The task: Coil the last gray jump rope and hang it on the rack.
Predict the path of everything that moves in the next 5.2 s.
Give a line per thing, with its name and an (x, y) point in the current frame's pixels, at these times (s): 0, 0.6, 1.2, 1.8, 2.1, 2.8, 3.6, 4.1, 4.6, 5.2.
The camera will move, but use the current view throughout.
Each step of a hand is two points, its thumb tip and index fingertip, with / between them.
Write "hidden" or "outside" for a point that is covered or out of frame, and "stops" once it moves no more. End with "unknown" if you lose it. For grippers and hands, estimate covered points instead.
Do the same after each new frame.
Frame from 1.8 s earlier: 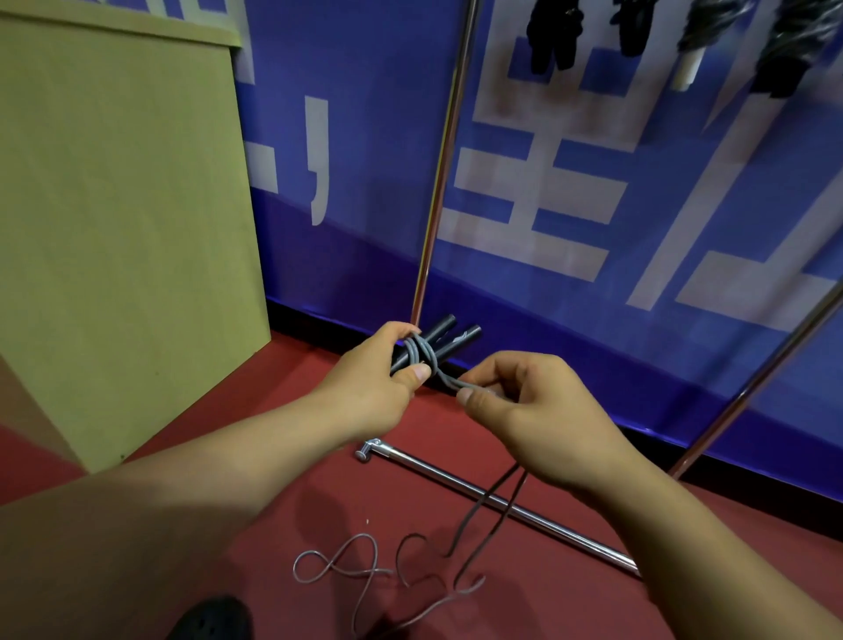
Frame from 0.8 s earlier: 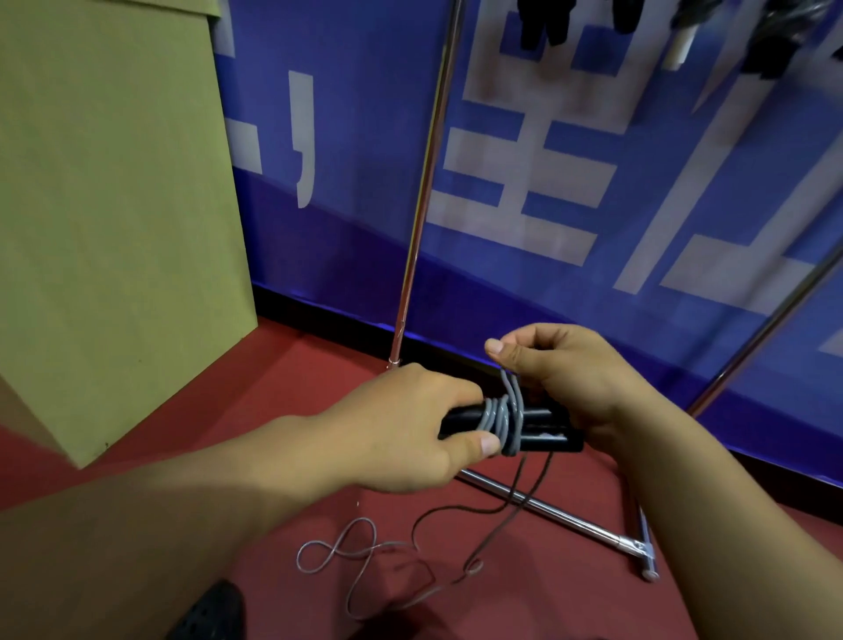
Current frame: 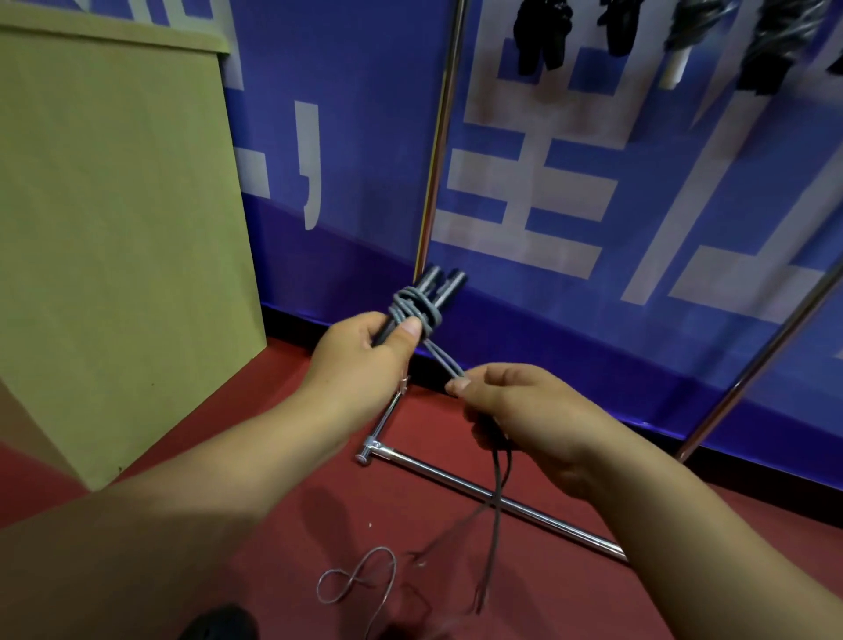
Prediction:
gray jump rope with black handles: (412, 310) (386, 335) (453, 452) (505, 464) (495, 443) (519, 424) (481, 387) (422, 337) (396, 345) (425, 432)
left hand: (416, 316)/(407, 353) (385, 337)/(376, 360) (444, 456)/(427, 450) (496, 467)/(467, 464) (483, 444)/(455, 455) (505, 422)/(490, 449) (497, 413)/(480, 425) (441, 341)/(424, 371) (415, 350)/(373, 375) (436, 450)/(390, 444)
right hand: (449, 380)/(445, 396) (471, 371)/(467, 407) (496, 368)/(480, 380) (502, 361)/(494, 376) (498, 362)/(501, 374) (493, 354)/(496, 366) (503, 391)/(486, 397) (459, 373)/(467, 400) (465, 394)/(467, 419) (476, 376)/(478, 394)

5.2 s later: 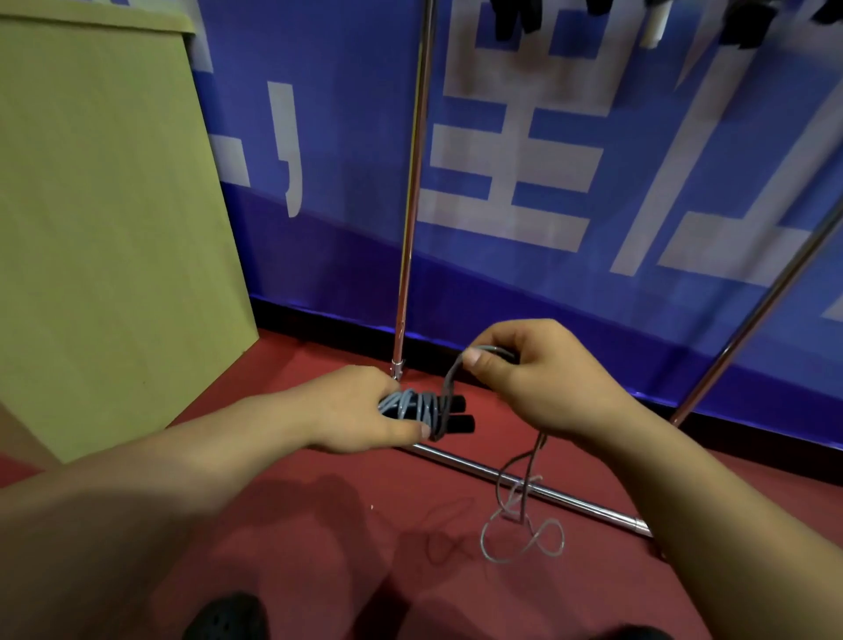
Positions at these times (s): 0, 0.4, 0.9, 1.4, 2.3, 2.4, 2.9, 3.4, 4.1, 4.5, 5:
gray jump rope with black handles: (416, 410) (468, 422) (453, 337) (400, 319) (414, 372) (425, 381) (471, 398) (504, 396) (430, 310) (416, 319) (391, 340)
left hand: (429, 427)/(383, 425) (475, 446)/(425, 431) (467, 358)/(434, 375) (419, 324)/(382, 361) (431, 383)/(385, 403) (439, 392)/(395, 408) (476, 418)/(419, 409) (510, 429)/(459, 433) (416, 318)/(437, 334) (405, 329)/(400, 366) (383, 350)/(372, 369)
right hand: (465, 350)/(468, 369) (481, 338)/(487, 355) (477, 347)/(481, 360) (464, 343)/(464, 365) (477, 348)/(475, 353) (479, 344)/(478, 349) (493, 347)/(494, 357) (487, 339)/(496, 366) (431, 366)/(423, 387) (440, 373)/(454, 394) (445, 378)/(448, 385)

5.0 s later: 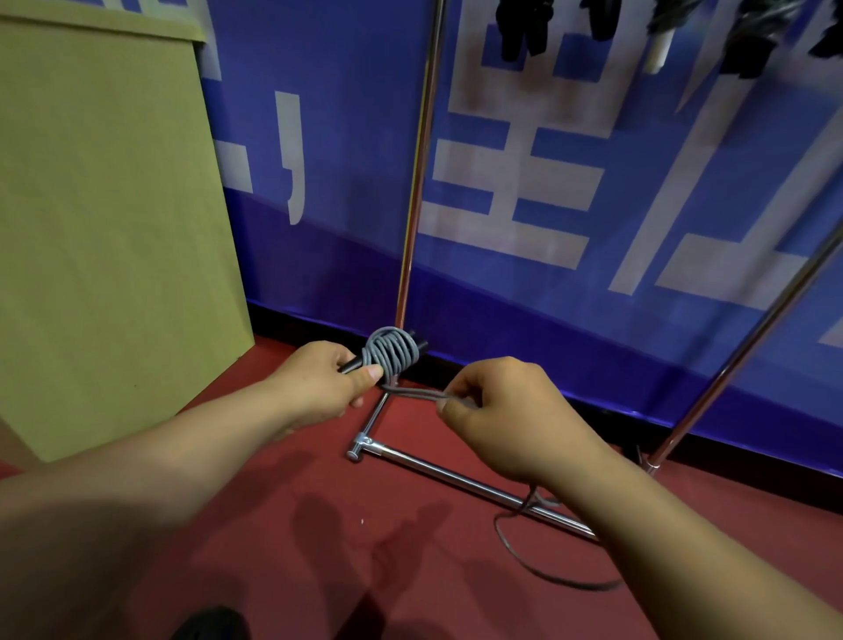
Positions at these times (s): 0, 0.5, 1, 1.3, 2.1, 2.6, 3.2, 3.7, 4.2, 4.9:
gray jump rope with black handles: (387, 354) (427, 431) (458, 452) (467, 456) (470, 463) (495, 393) (415, 328) (394, 339) (391, 362) (471, 423)
left hand: (379, 363)/(368, 382) (415, 441)/(396, 442) (436, 466)/(425, 460) (434, 468)/(432, 465) (435, 481)/(436, 480) (467, 421)/(474, 422) (399, 340)/(398, 371) (384, 353)/(369, 365) (378, 374)/(362, 375) (457, 436)/(462, 423)
right hand: (441, 394)/(443, 401) (458, 391)/(461, 392) (459, 408)/(473, 399) (484, 412)/(480, 395) (478, 386)/(475, 388) (491, 370)/(482, 367) (429, 379)/(432, 413) (426, 419)/(421, 440) (439, 372)/(438, 396) (474, 332)/(477, 349)

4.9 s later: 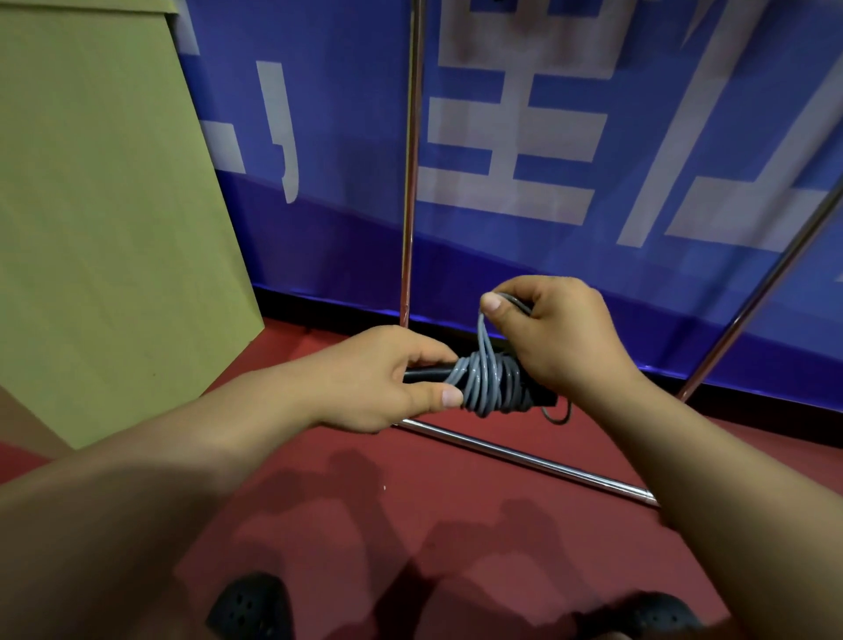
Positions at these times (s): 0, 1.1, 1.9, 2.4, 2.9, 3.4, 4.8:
gray jump rope with black handles: (483, 383) (482, 283) (416, 290) (393, 343) (442, 432) (508, 462) (433, 274)
left hand: (470, 395)/(474, 383) (453, 303)/(469, 319) (401, 313)/(383, 319) (379, 361)/(362, 356) (412, 436)/(406, 438) (475, 459)/(472, 461) (407, 303)/(425, 314)
right hand: (481, 291)/(485, 309) (471, 320)/(476, 341) (440, 378)/(425, 391) (447, 379)/(457, 387) (458, 342)/(472, 342) (473, 346)/(482, 349) (450, 335)/(452, 358)

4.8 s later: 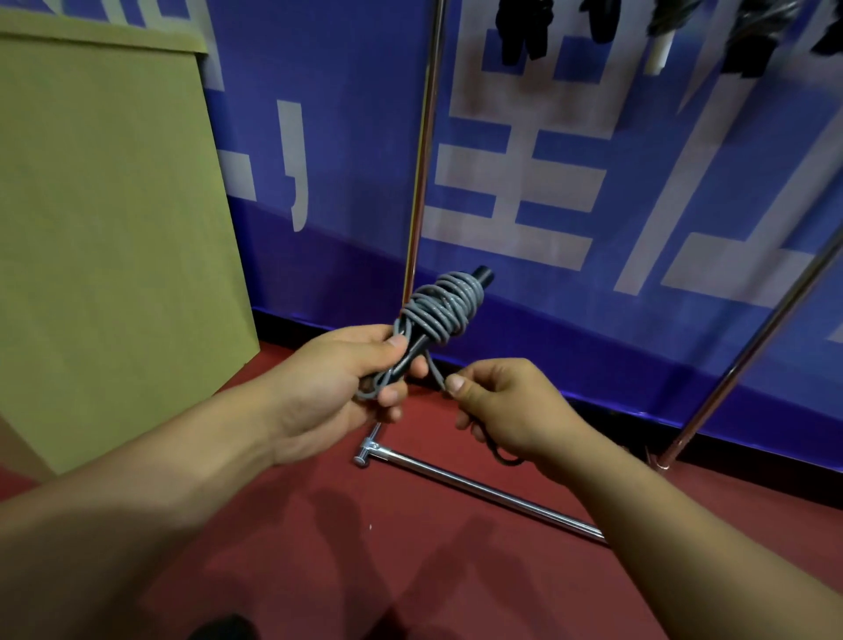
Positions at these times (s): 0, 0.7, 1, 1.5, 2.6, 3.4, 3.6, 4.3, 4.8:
gray jump rope with black handles: (435, 317) (428, 351) (433, 355) (432, 399) (506, 472) (508, 407) (510, 386) (414, 384) (401, 387)
left hand: (408, 344)/(425, 356) (404, 367)/(394, 372) (407, 368)/(398, 371) (412, 401)/(413, 388) (462, 456)/(474, 437) (459, 371)/(448, 326) (470, 366)/(483, 370) (402, 295)/(463, 358) (394, 332)/(408, 329)
right hand: (448, 376)/(450, 400) (442, 409)/(425, 430) (445, 406)/(446, 437) (440, 424)/(451, 444) (508, 374)/(499, 386) (509, 352)/(510, 368) (539, 330)/(527, 351) (437, 348)/(434, 369) (428, 351)/(431, 368)

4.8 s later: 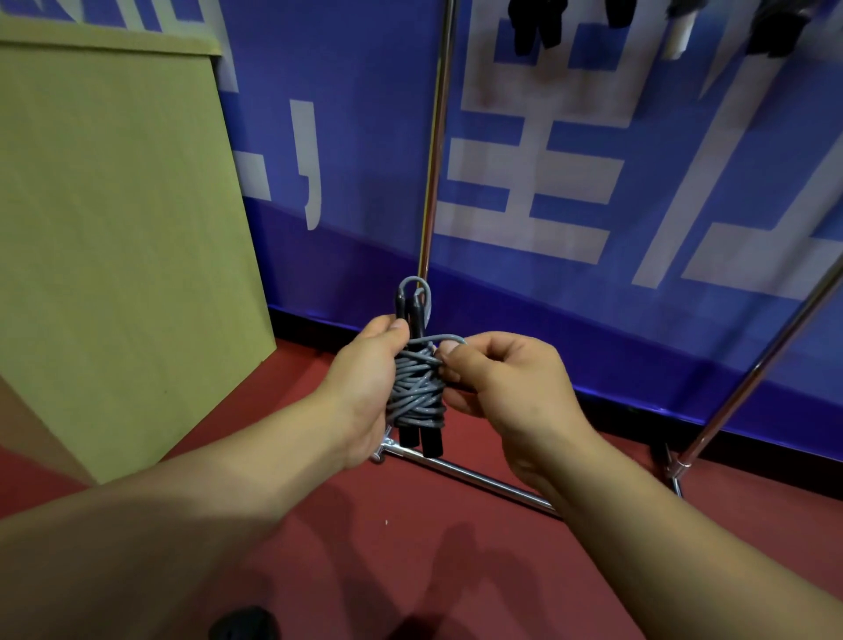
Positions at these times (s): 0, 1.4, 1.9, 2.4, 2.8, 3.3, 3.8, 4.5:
gray jump rope with black handles: (416, 383) (427, 399) (427, 406) (419, 403) (413, 401) (409, 418) (442, 418) (464, 121)
left hand: (409, 328)/(422, 325) (452, 337)/(472, 350) (453, 338)/(468, 364) (451, 342)/(461, 348) (459, 338)/(452, 344) (453, 320)/(459, 360) (476, 343)/(475, 361) (490, 30)/(487, 70)
right hand: (442, 347)/(445, 363) (466, 337)/(457, 351) (455, 333)/(459, 340) (472, 334)/(465, 350) (480, 332)/(465, 328) (454, 336)/(447, 352) (512, 297)/(509, 317) (543, 7)/(531, 6)

